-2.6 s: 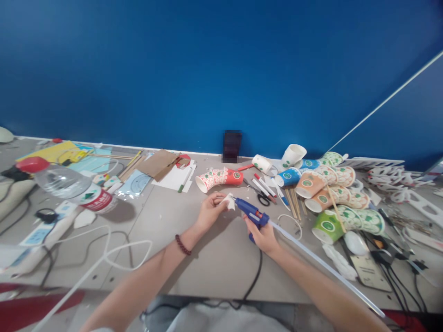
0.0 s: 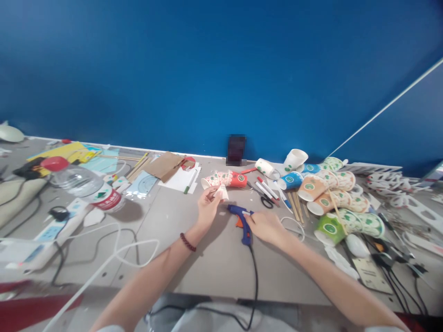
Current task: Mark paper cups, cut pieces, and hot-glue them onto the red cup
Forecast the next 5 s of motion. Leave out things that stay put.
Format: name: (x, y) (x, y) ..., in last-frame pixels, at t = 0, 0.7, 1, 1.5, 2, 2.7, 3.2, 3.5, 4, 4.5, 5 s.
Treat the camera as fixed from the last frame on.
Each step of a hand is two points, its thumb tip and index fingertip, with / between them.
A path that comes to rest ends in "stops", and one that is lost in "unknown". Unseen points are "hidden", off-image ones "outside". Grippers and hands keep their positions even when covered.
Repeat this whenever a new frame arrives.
blue hot glue gun: (244, 217) (244, 216) (244, 216) (244, 216) (254, 207) (261, 204) (265, 199) (259, 204) stops
left hand: (222, 192)/(219, 189) (224, 192)/(221, 189) (222, 191)/(219, 189) (219, 190)/(216, 188) (218, 190)/(214, 188) (229, 196)/(227, 192) stops
right hand: (247, 212)/(254, 224) (256, 151)/(253, 137) (254, 181)/(258, 188) (241, 227)/(252, 240) (252, 222)/(262, 234) (254, 220)/(254, 219) (255, 214)/(259, 212) (252, 217)/(256, 213) stops

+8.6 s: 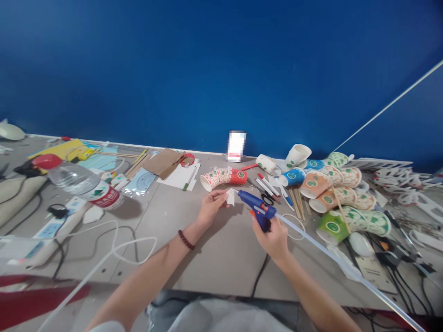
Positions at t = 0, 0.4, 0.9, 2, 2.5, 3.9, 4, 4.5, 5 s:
blue hot glue gun: (261, 208) (261, 204) (261, 202) (262, 202) (262, 202) (235, 218) stops
small cut paper cup piece: (230, 196) (230, 196) (230, 197) (229, 196) (223, 190) (195, 184) stops
left hand: (229, 194)/(229, 194) (228, 194)/(227, 193) (229, 195)/(228, 195) (228, 194)/(227, 194) (221, 188)/(220, 188) (193, 190)/(199, 188) stops
right hand: (255, 218)/(258, 213) (255, 216)/(258, 213) (256, 215)/(260, 217) (256, 215)/(259, 213) (256, 214)/(260, 215) (232, 208)/(240, 212) (228, 197)/(230, 192) (221, 183)/(213, 171) (220, 188)/(213, 172)

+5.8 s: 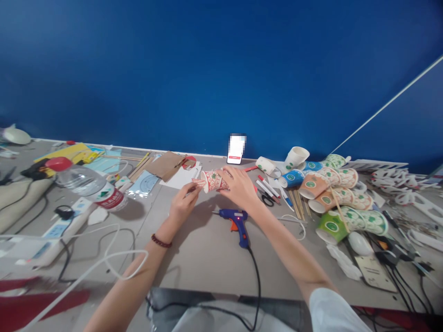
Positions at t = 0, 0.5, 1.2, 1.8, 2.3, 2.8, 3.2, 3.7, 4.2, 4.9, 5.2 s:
left hand: (196, 193)/(203, 189) (197, 193)/(197, 184) (200, 190)/(195, 183) (201, 189)/(198, 188) (200, 193)/(197, 193) (199, 193)/(197, 193) (200, 192)/(196, 198) (198, 195)/(195, 201) (199, 194)/(195, 200) (199, 194)/(196, 198) (200, 192)/(199, 195)
right hand: (221, 188)/(216, 172) (222, 187)/(217, 172) (218, 191)/(210, 176) stops

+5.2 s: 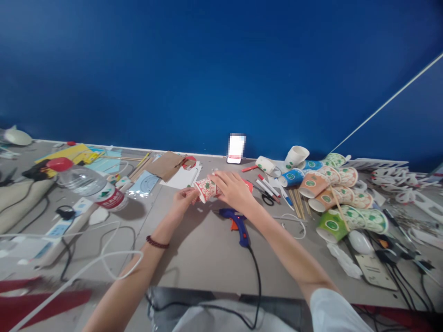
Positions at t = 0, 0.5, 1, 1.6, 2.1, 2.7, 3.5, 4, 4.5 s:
small cut paper cup piece: (197, 188) (198, 189) (198, 190) (199, 191) (201, 189) (209, 195) (231, 204) (229, 206) (231, 210)
red cup with patterned pieces attached: (222, 186) (223, 186) (224, 186) (226, 184) (227, 179) stops
left hand: (200, 192)/(199, 194) (202, 193)/(202, 194) (202, 191)/(200, 193) (200, 195)/(203, 193) (198, 195)/(206, 190) (203, 200)/(209, 199) (235, 205)/(236, 205) (234, 208)/(234, 205) (232, 212)/(237, 207)
right hand: (219, 191)/(209, 178) (220, 190)/(211, 176) (221, 189)/(212, 174) (221, 191)/(220, 173) (227, 184)/(219, 171) (215, 195)/(215, 197) (237, 206)/(238, 207) (242, 206)/(236, 205) (241, 207)/(235, 205)

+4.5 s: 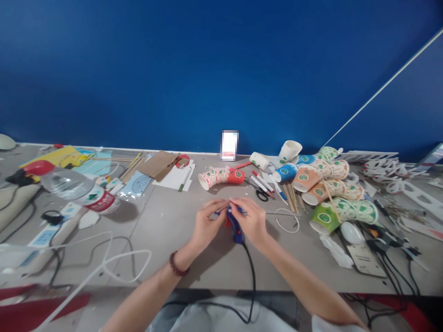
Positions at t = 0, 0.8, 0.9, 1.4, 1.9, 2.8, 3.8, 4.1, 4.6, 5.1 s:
right hand: (235, 204)/(228, 202) (232, 203)/(230, 204) (232, 203)/(229, 205) (234, 202)/(231, 201) (233, 203)/(229, 203) (237, 204)/(231, 206) (241, 199)/(236, 201) (256, 187)/(251, 185) (247, 193)/(240, 188) (233, 202)/(228, 204)

